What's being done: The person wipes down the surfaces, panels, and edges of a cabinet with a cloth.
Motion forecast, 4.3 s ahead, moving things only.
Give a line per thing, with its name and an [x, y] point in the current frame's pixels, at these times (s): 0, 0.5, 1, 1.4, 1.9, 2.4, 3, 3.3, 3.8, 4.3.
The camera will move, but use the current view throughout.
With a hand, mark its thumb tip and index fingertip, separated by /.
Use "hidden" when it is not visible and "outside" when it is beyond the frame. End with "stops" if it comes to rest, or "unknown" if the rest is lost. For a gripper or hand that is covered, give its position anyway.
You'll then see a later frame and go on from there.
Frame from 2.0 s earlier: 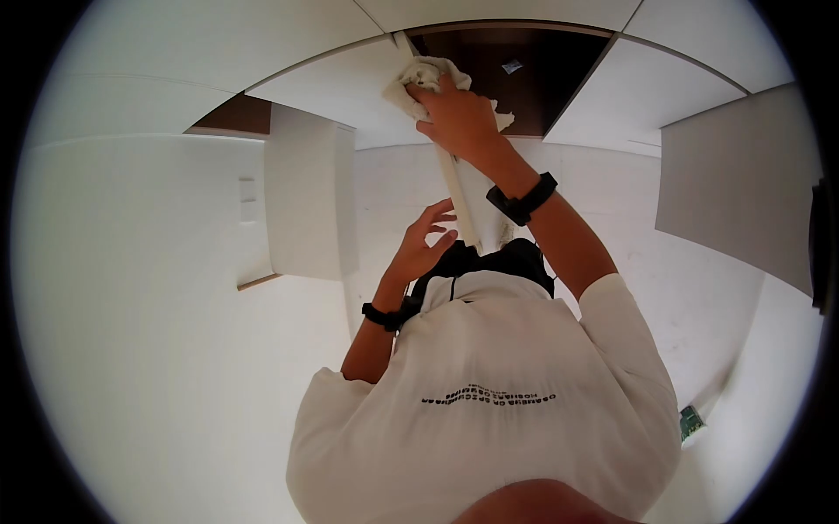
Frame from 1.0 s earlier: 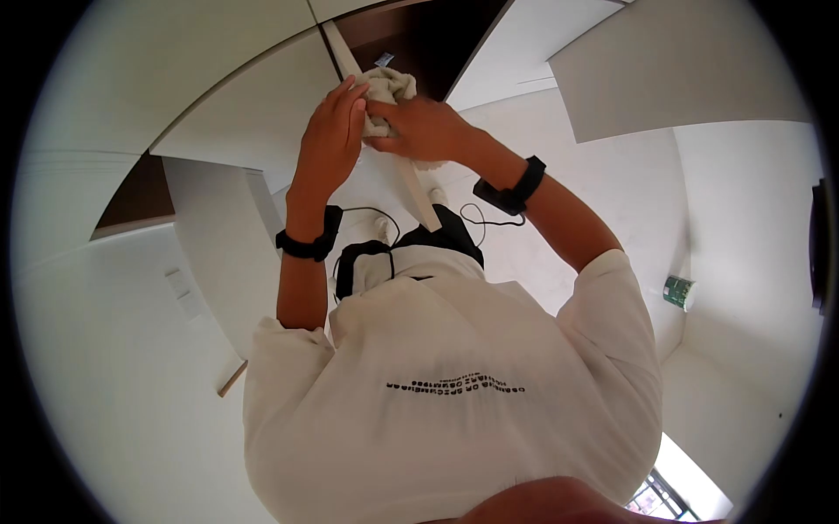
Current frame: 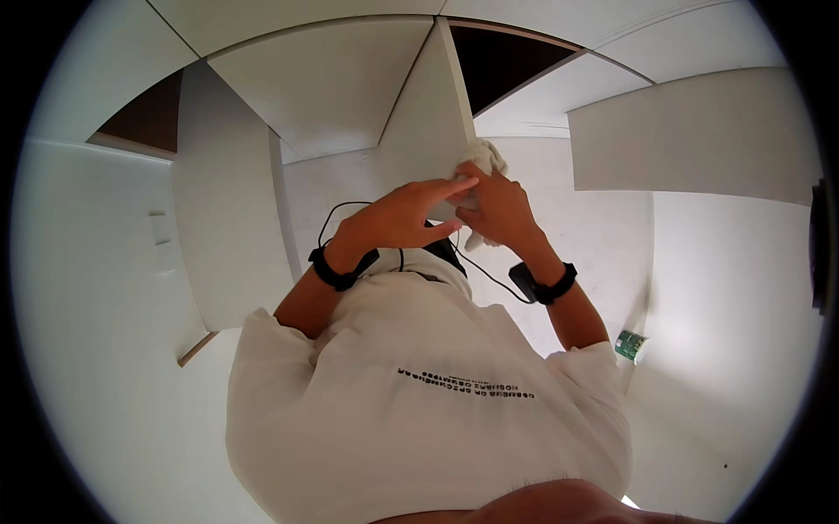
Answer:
off-white cleaning cloth: [481, 168] [480, 123] [511, 166] [507, 135] [526, 178] [575, 134] [597, 122] [575, 102] [578, 86] [587, 75]
small white cabinet door: [426, 138] [443, 153] [454, 137] [457, 119] [468, 131] [502, 116] [525, 100] [515, 84] [503, 70] [497, 72]
right hand: [458, 203]/[462, 173] [476, 152]/[467, 120] [500, 196]/[496, 165] [490, 163]/[482, 133] [515, 208]/[511, 186] [561, 159]/[581, 142] [595, 123]/[603, 111] [575, 90]/[581, 82] [577, 80]/[584, 71] [583, 72]/[593, 55]

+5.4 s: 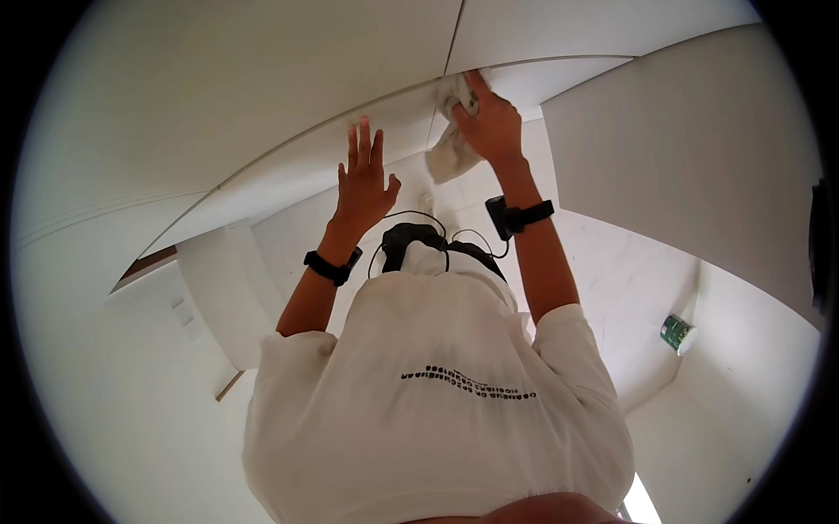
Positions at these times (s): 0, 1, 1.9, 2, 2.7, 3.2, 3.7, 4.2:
off-white cleaning cloth: [455, 124] [431, 212] [604, 281] [621, 287] [662, 226] [740, 172] [769, 143] [743, 155]
left hand: [390, 177]/[378, 133] [445, 232]/[442, 203] [597, 291]/[584, 277] [622, 294]/[617, 281] [672, 205]/[669, 195] [735, 140]/[729, 135] [768, 145]/[761, 124] [748, 156]/[740, 149]
right hand: [463, 104]/[474, 66] [432, 234]/[436, 194] [610, 284]/[620, 265] [621, 300]/[630, 286] [651, 276]/[648, 271] [745, 207]/[740, 198] [772, 160]/[775, 145] [741, 158]/[741, 147]

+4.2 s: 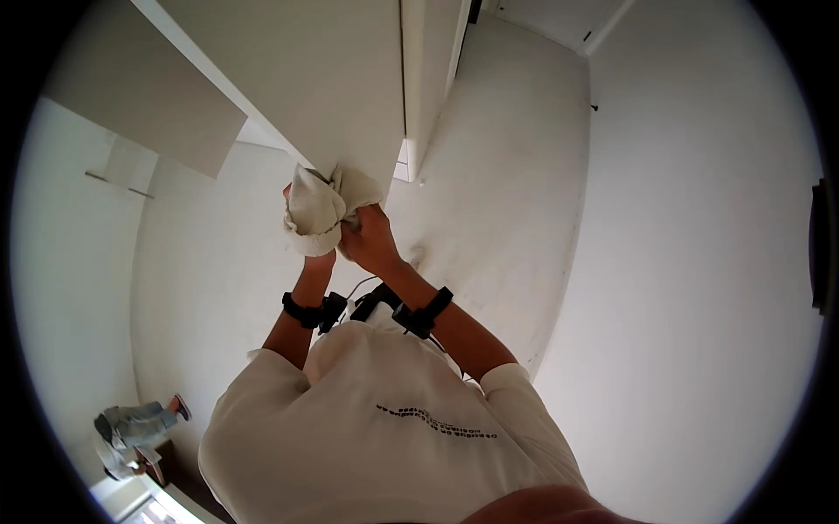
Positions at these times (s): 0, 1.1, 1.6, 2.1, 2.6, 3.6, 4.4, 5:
off-white cleaning cloth: [325, 206] [361, 200] [424, 94] outside [440, 2] outside outside [438, 19]
left hand: [327, 205]/[309, 181] [354, 192]/[342, 200] [437, 127]/[401, 122] outside outside outside outside outside
right hand: [339, 222]/[342, 194] [406, 193]/[395, 184] [467, 94]/[436, 62] outside [434, 9]/outside outside outside [446, 24]/[427, 7]

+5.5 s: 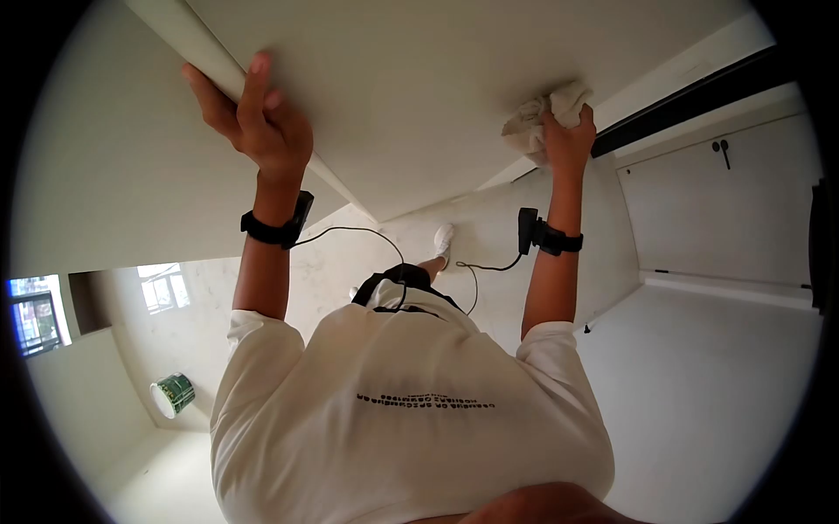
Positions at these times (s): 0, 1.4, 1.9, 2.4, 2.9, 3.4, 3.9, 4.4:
off-white cleaning cloth: [540, 121] [552, 115] [532, 111] [551, 101] [550, 99] [527, 112] [515, 129] [529, 109]
left hand: [264, 90]/[258, 52] [236, 93]/[233, 54] [231, 98]/[221, 61] [226, 106]/[221, 63] [234, 104]/[231, 59] [227, 107]/[217, 69] [232, 99]/[219, 68] [496, 138]/[503, 133]
right hand: [540, 110]/[562, 95] [551, 112]/[562, 87] [538, 105]/[547, 89] [549, 82]/[565, 78] [555, 82]/[568, 80] [542, 92]/[551, 84] [520, 114]/[531, 104] [517, 113]/[531, 93]

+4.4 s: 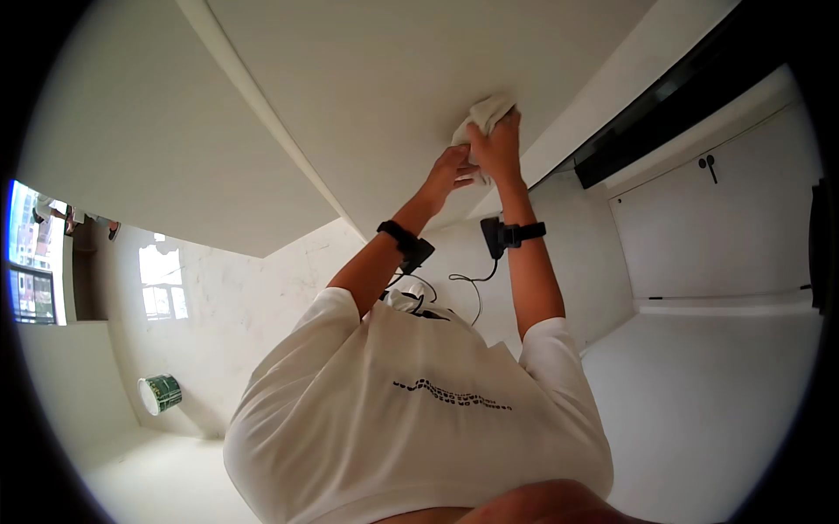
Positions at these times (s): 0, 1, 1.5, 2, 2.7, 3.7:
off-white cleaning cloth: [484, 121] [477, 113] [462, 133] [477, 121] [498, 135] [512, 148]
left hand: [458, 148]/[467, 145] [462, 151]/[460, 132] [428, 163]/[428, 147] [460, 143]/[457, 120] [487, 116]/[492, 102] [488, 137]/[485, 125]
right hand: [473, 124]/[486, 108] [465, 127]/[475, 103] [486, 118]/[497, 109] [494, 114]/[501, 104] [516, 166]/[521, 163] [517, 196]/[511, 171]

